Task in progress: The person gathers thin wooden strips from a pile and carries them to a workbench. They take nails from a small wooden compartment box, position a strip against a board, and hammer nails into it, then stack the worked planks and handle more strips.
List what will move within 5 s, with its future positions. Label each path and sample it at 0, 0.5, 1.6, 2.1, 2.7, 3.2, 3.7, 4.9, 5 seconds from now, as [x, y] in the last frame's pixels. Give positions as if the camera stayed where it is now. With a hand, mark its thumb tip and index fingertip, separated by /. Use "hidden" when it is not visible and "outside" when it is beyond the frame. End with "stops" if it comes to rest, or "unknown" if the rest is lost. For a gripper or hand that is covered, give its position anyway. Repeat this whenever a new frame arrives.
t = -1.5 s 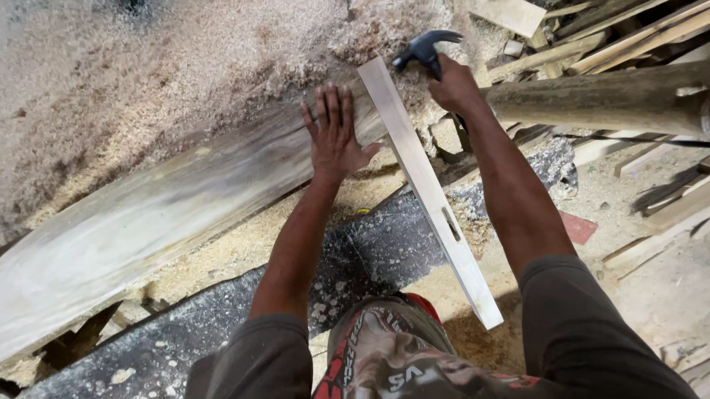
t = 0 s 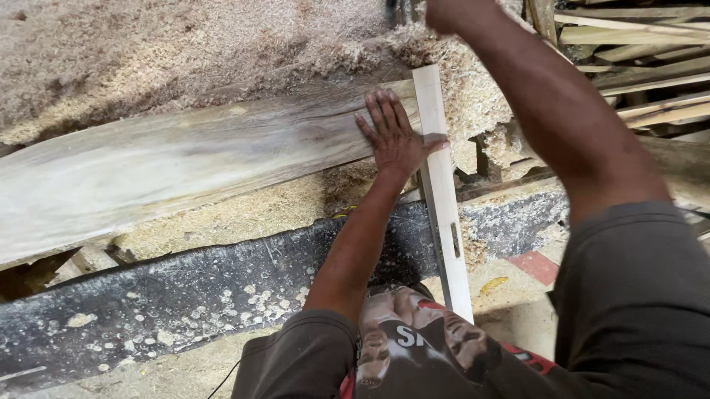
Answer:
black claw hammer: [404, 11] [453, 55] [360, 249] [261, 324] [162, 371] [118, 388] hidden hidden hidden
left hand: [448, 139]/[387, 96] [443, 153]/[387, 99] [312, 229]/[317, 225] [240, 358]/[244, 354] [181, 398]/[178, 393] outside outside outside outside
right hand: [439, 45]/[437, 38] [442, 63]/[434, 44] [341, 235]/[348, 222] [240, 315]/[235, 289] [149, 361]/[147, 348] outside outside outside outside

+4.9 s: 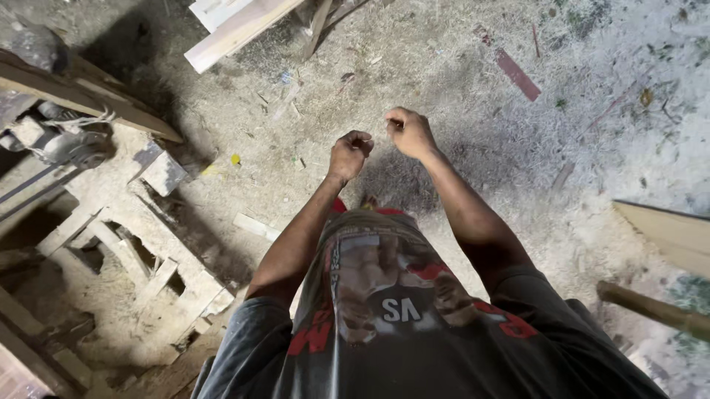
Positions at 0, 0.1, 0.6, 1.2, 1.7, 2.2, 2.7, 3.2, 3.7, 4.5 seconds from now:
left hand: [371, 142]/[369, 138] [380, 119]/[379, 115] outside outside outside outside outside outside outside [428, 3]/outside
right hand: [386, 125]/[385, 117] [387, 103]/[384, 95] outside outside outside outside outside outside outside outside

